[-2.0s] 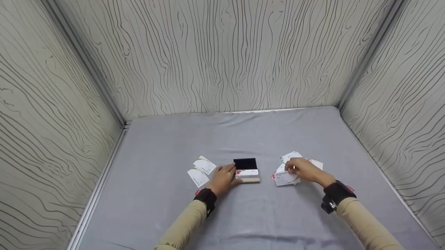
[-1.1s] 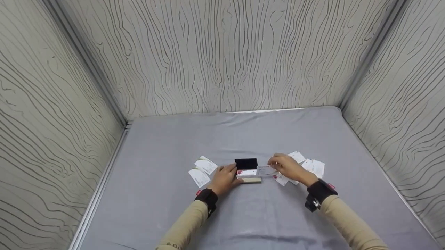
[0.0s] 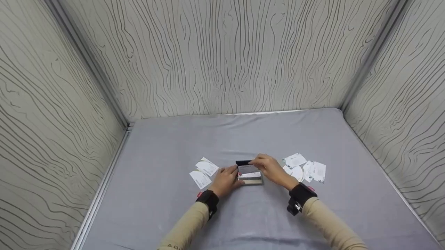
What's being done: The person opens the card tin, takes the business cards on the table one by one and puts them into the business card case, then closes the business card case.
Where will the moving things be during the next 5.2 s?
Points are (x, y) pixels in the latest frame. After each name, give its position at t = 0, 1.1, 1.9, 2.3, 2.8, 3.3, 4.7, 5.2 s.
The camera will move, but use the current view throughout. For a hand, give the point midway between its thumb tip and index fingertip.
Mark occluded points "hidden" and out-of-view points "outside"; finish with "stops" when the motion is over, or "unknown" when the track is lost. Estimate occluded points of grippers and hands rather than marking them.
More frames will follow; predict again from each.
right hand: (257, 170) (255, 180) (255, 184) (257, 184) (268, 181) (280, 182) (298, 182) (299, 183)

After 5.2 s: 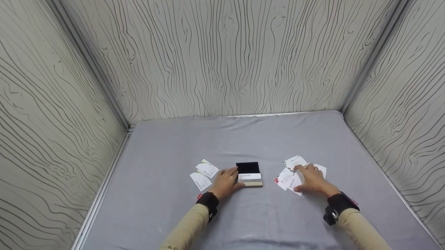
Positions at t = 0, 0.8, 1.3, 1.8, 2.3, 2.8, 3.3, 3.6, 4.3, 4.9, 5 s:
white business card: (297, 183) (297, 181) (282, 174) (258, 171) (249, 174) (249, 174) stops
right hand: (300, 185) (301, 174) (289, 169) (272, 171) (263, 175) (261, 175) (257, 181) (258, 184) (259, 183) (289, 177) (295, 177)

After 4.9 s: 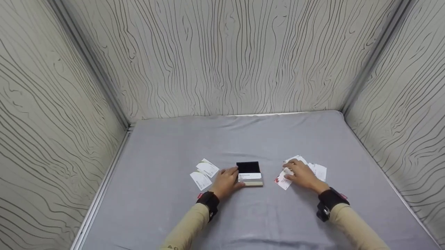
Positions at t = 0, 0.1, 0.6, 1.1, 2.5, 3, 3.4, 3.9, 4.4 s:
white business card with green marks: (321, 172) (321, 172) (316, 173) (316, 173) (311, 176) (295, 176) (282, 172) (265, 167) (254, 170)
right hand: (289, 177) (296, 177) (316, 179) (315, 181) (314, 169) (302, 170) (294, 169) (280, 170) (268, 171)

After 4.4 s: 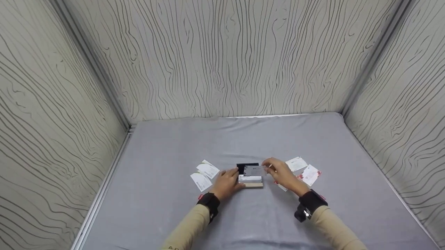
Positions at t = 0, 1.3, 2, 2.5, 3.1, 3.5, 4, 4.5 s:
white business card with green marks: (254, 171) (250, 176) stops
right hand: (268, 172) (262, 175) (258, 185) (257, 185) (262, 188) (280, 182) (302, 181) (310, 180)

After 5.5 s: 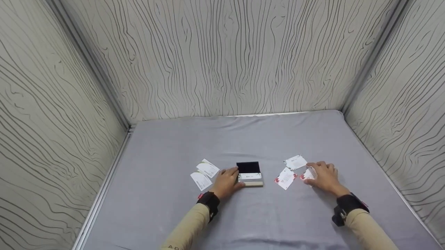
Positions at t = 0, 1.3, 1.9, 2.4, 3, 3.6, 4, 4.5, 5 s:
white business card with red corners: (308, 174) (290, 169) (271, 167) (255, 167) (250, 172) (250, 174) (249, 174) (249, 177) (249, 177)
right hand: (311, 178) (301, 165) (284, 167) (270, 169) (265, 174) (262, 174) (258, 180) (258, 184) (258, 184)

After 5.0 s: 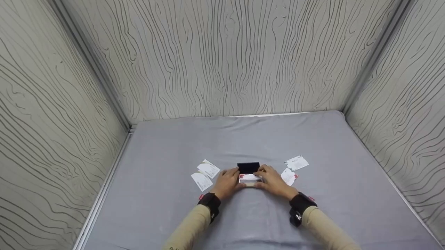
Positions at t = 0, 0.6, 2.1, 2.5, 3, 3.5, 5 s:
white business card with red corners: (289, 176) (289, 176) (284, 181) (285, 182) (285, 182) (283, 185) (285, 180)
right hand: (259, 185) (267, 182) (291, 183) (291, 183) (292, 181) (293, 181) (297, 176)

